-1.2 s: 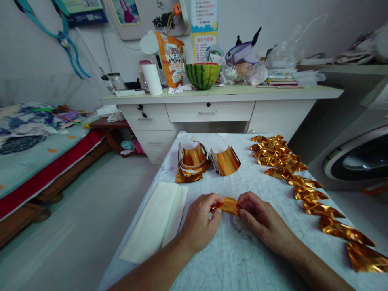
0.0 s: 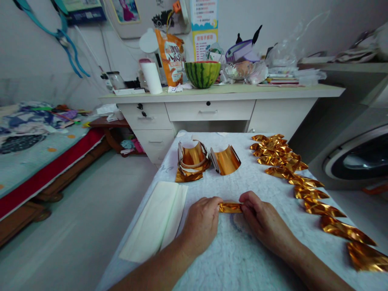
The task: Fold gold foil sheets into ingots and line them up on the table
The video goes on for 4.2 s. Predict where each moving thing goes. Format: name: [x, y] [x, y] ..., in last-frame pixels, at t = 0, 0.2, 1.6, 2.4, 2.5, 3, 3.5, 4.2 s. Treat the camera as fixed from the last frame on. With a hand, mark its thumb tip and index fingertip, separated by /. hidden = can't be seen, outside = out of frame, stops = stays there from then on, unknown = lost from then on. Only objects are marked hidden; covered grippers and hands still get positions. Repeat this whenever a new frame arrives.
left hand: [217, 206]/[225, 204] [217, 207]/[225, 204] [219, 207]/[225, 203] [223, 204]/[229, 205] [224, 208]/[229, 207] stops
right hand: [242, 206]/[241, 208] [243, 206]/[241, 209] [248, 203]/[241, 202] [246, 207]/[245, 212] [246, 207]/[245, 212] [250, 212]/[249, 212] [247, 210]/[245, 207] [247, 209]/[247, 207]

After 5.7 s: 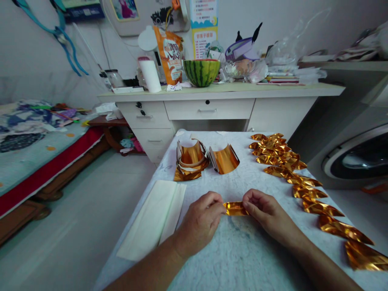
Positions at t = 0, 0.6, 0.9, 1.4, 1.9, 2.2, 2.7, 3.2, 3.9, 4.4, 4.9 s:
gold foil ingot: [235, 209] [232, 208] [232, 208] [231, 208] [229, 208] [231, 206] [231, 205] [230, 206] [231, 206] [229, 199] [232, 195]
left hand: [219, 214]/[230, 217] [222, 207]/[223, 210] [222, 207]/[223, 209] [219, 203]/[222, 209] [219, 203]/[223, 208] [220, 205]/[225, 208] [218, 202]/[223, 205] [220, 202]/[223, 206] [222, 203]/[229, 204] [220, 205]/[221, 191] [218, 199]/[221, 193]
right hand: [242, 201]/[244, 208] [241, 204]/[240, 210] [241, 203]/[239, 209] [240, 204]/[239, 210] [239, 206]/[238, 212] [242, 203]/[240, 207] [243, 203]/[239, 202] [243, 205]/[239, 208] [242, 204]/[239, 209] [245, 202]/[240, 201] [249, 201]/[243, 201]

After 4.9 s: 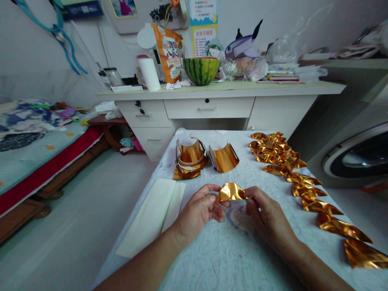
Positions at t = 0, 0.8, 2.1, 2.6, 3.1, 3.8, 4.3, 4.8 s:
gold foil ingot: [232, 193] [233, 207] [233, 207] [234, 206] [235, 200] [243, 194] [293, 176] [298, 173]
left hand: [218, 198]/[221, 192] [224, 205]/[222, 205] [224, 205]/[217, 204] [223, 201]/[219, 200] [220, 210]/[230, 213] [217, 209]/[231, 198] [221, 214]/[231, 208] [223, 218]/[233, 213]
right hand: [248, 199]/[242, 200] [245, 203]/[243, 209] [246, 208]/[244, 206] [247, 207]/[246, 203] [250, 192]/[246, 191] [252, 187]/[256, 191] [292, 171]/[295, 170] [305, 170]/[309, 167]

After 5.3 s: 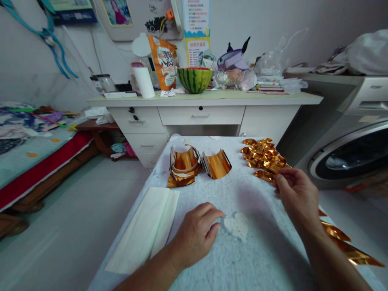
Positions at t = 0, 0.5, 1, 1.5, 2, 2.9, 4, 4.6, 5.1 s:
gold foil sheet with white back: [218, 165] [218, 165] [218, 163] [220, 166] [226, 198] [218, 213] [221, 225] [223, 224] [221, 220]
left hand: [216, 225]/[226, 219] [217, 224]/[224, 223] [216, 222]/[223, 223] [214, 223]/[222, 223] [215, 216]/[206, 188] [204, 200]/[198, 187] [206, 215]/[213, 203] [211, 210]/[221, 220] [210, 216]/[210, 221]
right hand: [276, 174]/[277, 172] [223, 196]/[220, 192] [216, 176]/[213, 179] [227, 176]/[228, 182] [243, 198]/[241, 205] [235, 219]/[230, 206] [245, 245]/[230, 235] [234, 221]/[237, 235] [232, 210]/[232, 207]

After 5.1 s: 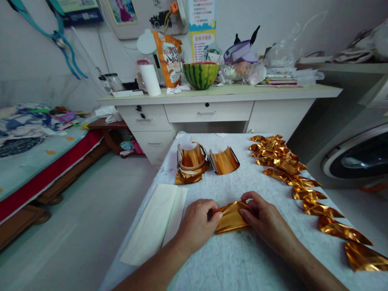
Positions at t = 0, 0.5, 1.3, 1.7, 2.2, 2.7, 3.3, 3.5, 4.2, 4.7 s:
left hand: [218, 213]/[219, 219] [215, 210]/[217, 214] [214, 208]/[215, 211] [213, 207]/[215, 210] [213, 207]/[216, 209] [214, 207]/[220, 205] [214, 206]/[220, 206] [213, 207]/[219, 209] [213, 206]/[216, 207] [216, 205]/[220, 208]
right hand: [242, 209]/[241, 205] [245, 213]/[244, 216] [246, 215]/[240, 213] [245, 214]/[240, 212] [245, 214]/[240, 211] [245, 214]/[237, 212] stops

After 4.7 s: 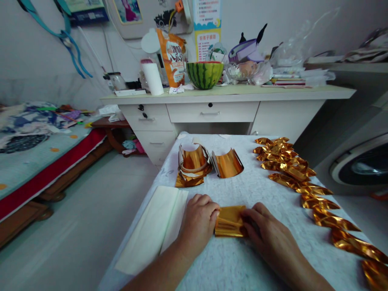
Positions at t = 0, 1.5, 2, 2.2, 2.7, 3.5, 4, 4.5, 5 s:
left hand: [218, 211]/[222, 214] [220, 240]/[223, 213] [217, 239]/[228, 216] [216, 239]/[227, 216] [217, 240]/[229, 218] [225, 231]/[228, 237] [222, 221]/[219, 227] stops
right hand: [247, 220]/[240, 219] [227, 231]/[233, 217] [242, 227]/[243, 201] [253, 227]/[252, 196] [253, 240]/[243, 234] [247, 226]/[244, 233] [248, 218]/[247, 226] stops

